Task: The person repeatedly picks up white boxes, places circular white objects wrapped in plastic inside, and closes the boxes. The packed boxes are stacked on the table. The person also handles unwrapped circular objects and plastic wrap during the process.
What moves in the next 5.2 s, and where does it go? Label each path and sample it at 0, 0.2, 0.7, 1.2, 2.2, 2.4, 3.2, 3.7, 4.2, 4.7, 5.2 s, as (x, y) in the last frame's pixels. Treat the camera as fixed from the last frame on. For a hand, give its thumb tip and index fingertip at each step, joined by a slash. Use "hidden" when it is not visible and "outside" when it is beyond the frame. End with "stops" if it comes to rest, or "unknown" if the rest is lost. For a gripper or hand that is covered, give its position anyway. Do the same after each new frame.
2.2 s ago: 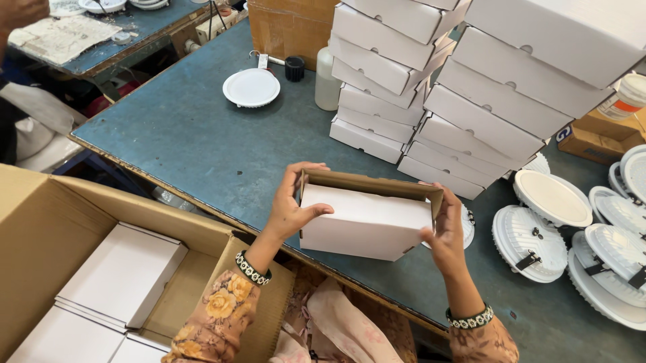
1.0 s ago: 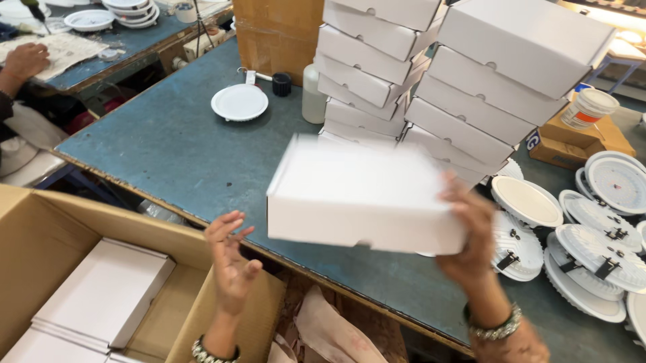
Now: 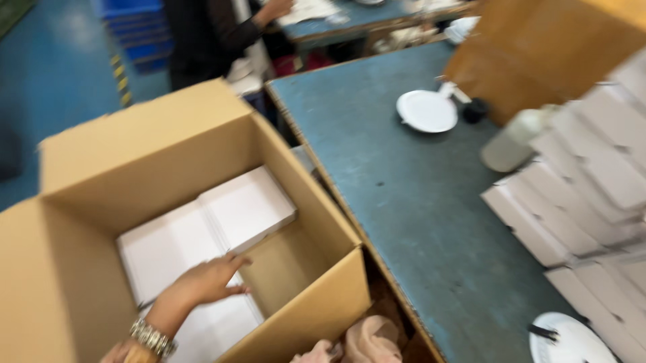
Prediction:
white cardboard box: (248, 207) (248, 207) (240, 201) (237, 203) (227, 171) (261, 192) (477, 331) (466, 339) (492, 342) (474, 307) (463, 294)
left hand: (247, 291)/(246, 262) (243, 273)/(242, 251) (265, 234)/(273, 219) (259, 224)/(270, 215) (218, 202)/(208, 181) unknown
right hand: (561, 157)/(591, 122) (484, 193)/(497, 161) (453, 292)/(479, 264) (456, 362)/(477, 347) outside outside outside outside outside outside outside

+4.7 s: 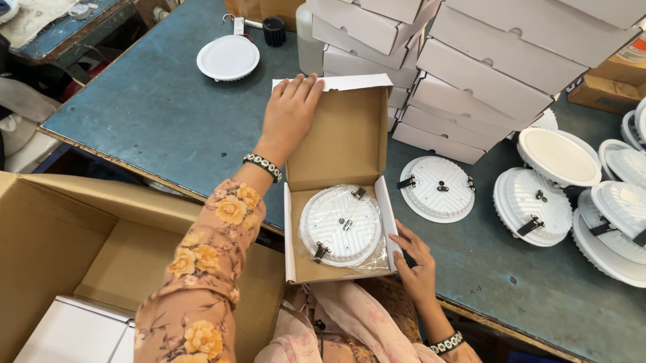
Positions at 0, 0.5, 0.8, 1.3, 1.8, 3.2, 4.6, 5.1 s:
white cardboard box: (337, 197) (333, 192) (336, 190) (335, 194) (336, 196) (328, 184) stops
round white light in plastic wrap: (341, 225) (341, 225) (341, 225) (342, 226) (342, 231) (349, 211) (353, 220) (353, 211)
left hand: (312, 99)/(320, 77) (317, 140)/(311, 98) (347, 232)/(362, 185) (336, 267)/(349, 237) (340, 267)/(344, 256) (312, 175)/(310, 165) (359, 215)/(343, 203) (351, 198)/(333, 200)
right hand: (396, 255)/(391, 236) (395, 252)/(391, 235) (396, 252)/(392, 235) (396, 253)/(392, 237) (397, 254)/(393, 238) (362, 218)/(367, 192) (364, 189)/(372, 211) (352, 206)/(357, 195)

